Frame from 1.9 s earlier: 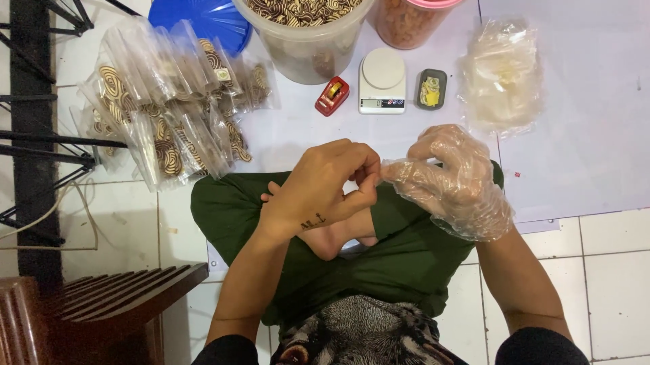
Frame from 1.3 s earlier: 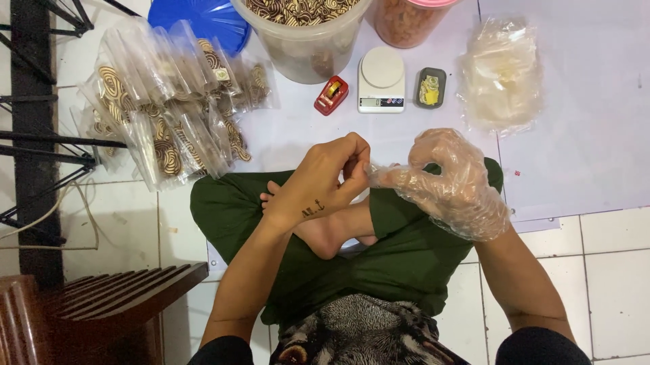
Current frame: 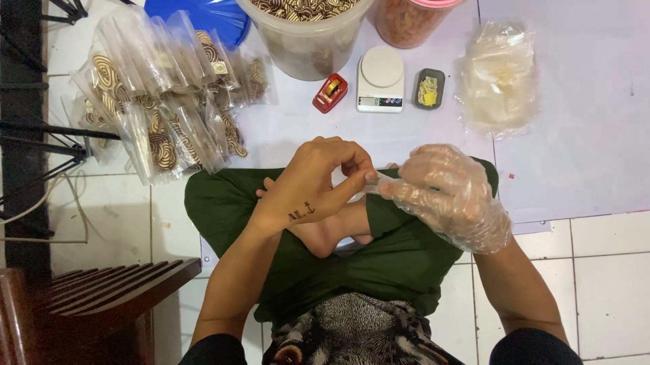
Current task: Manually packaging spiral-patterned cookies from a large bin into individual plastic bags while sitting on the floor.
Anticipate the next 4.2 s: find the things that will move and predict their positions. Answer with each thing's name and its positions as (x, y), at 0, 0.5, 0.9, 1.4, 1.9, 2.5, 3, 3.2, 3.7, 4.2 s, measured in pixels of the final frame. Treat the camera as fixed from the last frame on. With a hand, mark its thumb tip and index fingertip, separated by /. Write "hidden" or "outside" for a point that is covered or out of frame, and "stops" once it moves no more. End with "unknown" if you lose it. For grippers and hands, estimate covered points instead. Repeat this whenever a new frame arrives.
clear plastic bag of spiral cookies: (374, 185) (353, 194) (360, 178) (367, 150) (375, 164) (368, 161) (363, 147) (363, 143) (369, 146) (370, 148)
left hand: (369, 174)/(369, 179) (316, 128)/(316, 134) (185, 131)/(184, 124) (125, 172)/(64, 176) (371, 150)/(365, 124) (330, 141)/(349, 145) (333, 131)/(343, 124) (323, 122)/(335, 117) (324, 131)/(343, 120) (338, 128)/(344, 115)
right hand: (386, 184)/(383, 187) (388, 215)/(380, 211) (398, 183)/(393, 178) (405, 141)/(405, 128) (400, 147)/(398, 141) (425, 142)/(415, 139) (423, 144)/(416, 135) (427, 135)/(419, 126) (431, 127)/(419, 130) (414, 136)/(420, 118)

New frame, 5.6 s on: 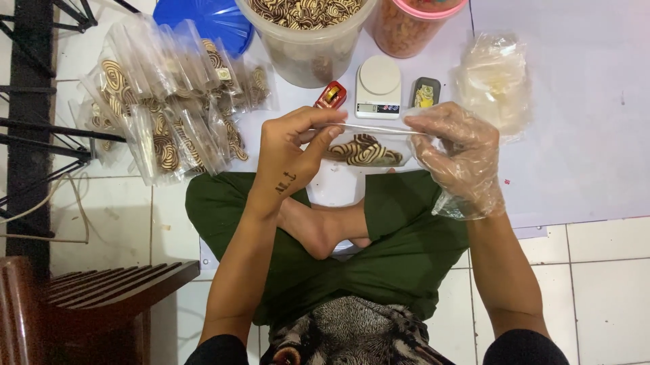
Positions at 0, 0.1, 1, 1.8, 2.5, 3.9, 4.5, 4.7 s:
clear plastic bag of spiral cookies: (366, 146) (365, 146) (369, 162) (368, 159) (371, 153) (365, 167) (378, 162) (379, 179)
left hand: (336, 124)/(345, 114) (333, 122)/(342, 116) (360, 141)/(362, 141) (348, 137)/(358, 133) (329, 133)/(349, 129) (345, 144)/(351, 146) (338, 148)/(328, 100) (365, 155)/(364, 157)
right hand: (410, 132)/(406, 122) (417, 125)/(407, 122) (391, 147)/(391, 143) (401, 140)/(397, 136) (427, 134)/(425, 134) (388, 160)/(374, 151) (414, 155)/(398, 152) (392, 168)/(381, 165)

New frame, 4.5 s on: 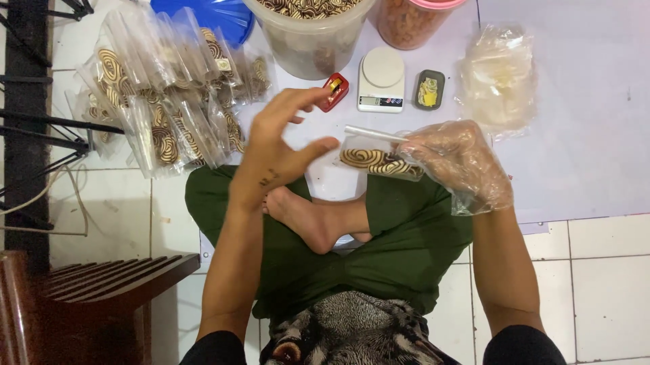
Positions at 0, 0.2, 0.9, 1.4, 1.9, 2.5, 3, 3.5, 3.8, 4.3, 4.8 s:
clear plastic bag of spiral cookies: (381, 155) (381, 172) (408, 140) (414, 143) (346, 114) (346, 114) (346, 114) (346, 114) (346, 114) (346, 114) (360, 112)
left hand: (342, 142)/(332, 91) (368, 149)/(367, 151) (255, 166)/(233, 148) (255, 202)/(251, 193) (312, 112)/(317, 111) (322, 106)/(323, 114) (315, 113)/(317, 116) (315, 119)/(317, 123) (317, 117)/(319, 122) (315, 119)/(316, 123) (341, 114)/(321, 83)
right hand: (419, 150)/(402, 146) (396, 162)/(384, 159) (428, 131)/(417, 124) (430, 115)/(416, 122) (366, 115)/(361, 86) (334, 101)/(332, 98) (336, 100)/(334, 97) (335, 100)/(334, 95) (334, 97)/(332, 93) (337, 98)/(333, 93) (352, 87)/(358, 84)

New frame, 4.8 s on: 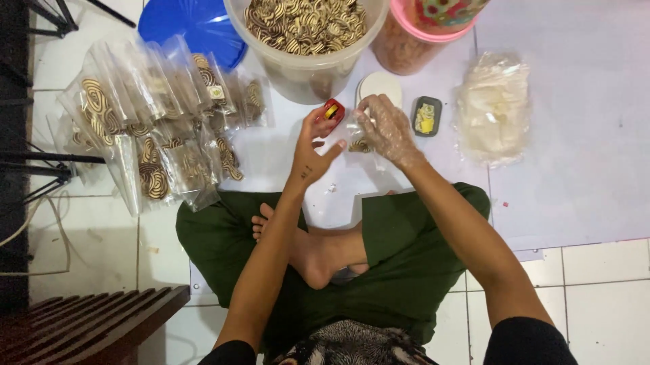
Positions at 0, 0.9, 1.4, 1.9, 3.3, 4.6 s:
clear plastic bag of spiral cookies: (363, 140) (367, 164) (374, 185) (374, 188) (358, 198) (147, 153)
left hand: (344, 142)/(322, 109) (328, 150)/(324, 134) (349, 176)/(359, 163) (352, 171)/(349, 142) (348, 180)/(349, 172) (170, 165)/(166, 169)
right hand: (355, 115)/(360, 111) (384, 163)/(376, 159) (397, 168)/(381, 158) (385, 176)/(369, 165) (370, 191)/(355, 180) (354, 188)/(349, 170)

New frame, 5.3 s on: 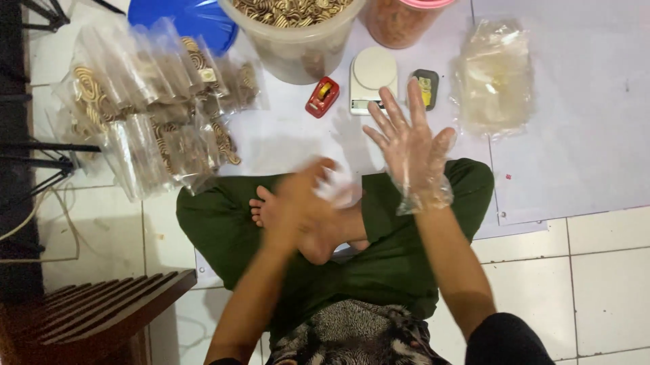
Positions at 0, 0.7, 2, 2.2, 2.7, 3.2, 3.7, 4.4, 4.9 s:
empty clear plastic bag: hidden hidden (480, 88) (480, 88) (480, 88) (475, 93) (498, 88) (350, 175) (316, 186)
left hand: (340, 202)/(333, 165) (398, 212)/(382, 211) (368, 194)/(359, 179) (361, 183)/(355, 172) (355, 175)/(353, 167) (351, 175)/(351, 172) (370, 164)/(354, 141) (311, 150)/(311, 173) (277, 173)/(259, 187)
right hand: (458, 126)/(409, 81) (481, 135)/(437, 87) (464, 107)/(495, 93) (470, 106)/(489, 93) (452, 101)/(485, 87) (478, 97)/(482, 87) (510, 79)/(497, 106) (395, 173)/(391, 145) (362, 159)/(366, 143)

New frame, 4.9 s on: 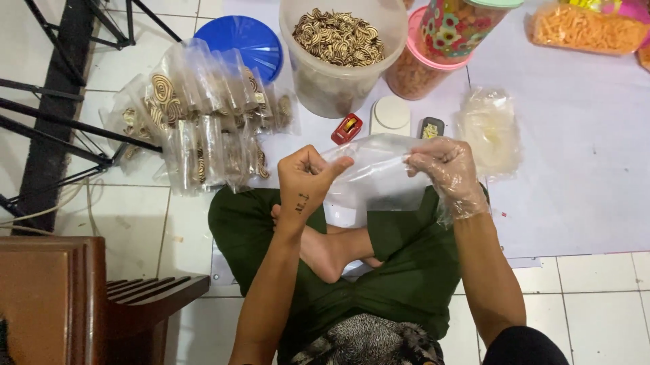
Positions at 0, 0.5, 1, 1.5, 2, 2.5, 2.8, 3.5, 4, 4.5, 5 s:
empty clear plastic bag: (374, 177) (348, 167) (390, 179) (371, 168) (357, 168) (349, 144) (334, 133) (315, 135) (322, 135) stops
left hand: (348, 159)/(328, 171) (351, 178)/(347, 186) (400, 194)/(395, 193) (369, 176)/(368, 174) (353, 168)/(354, 165) (332, 154)/(338, 148) (320, 144)/(327, 138) (303, 145)/(310, 140) stops
right hand: (412, 161)/(417, 148) (364, 187)/(373, 157) (406, 175)/(400, 166) (381, 193)/(384, 148) (389, 170)/(395, 132) (384, 97)/(383, 91) (352, 59)/(360, 58) (372, 78)/(370, 71) (360, 47)/(366, 56) (351, 68)/(355, 66) (342, 78)/(347, 78)

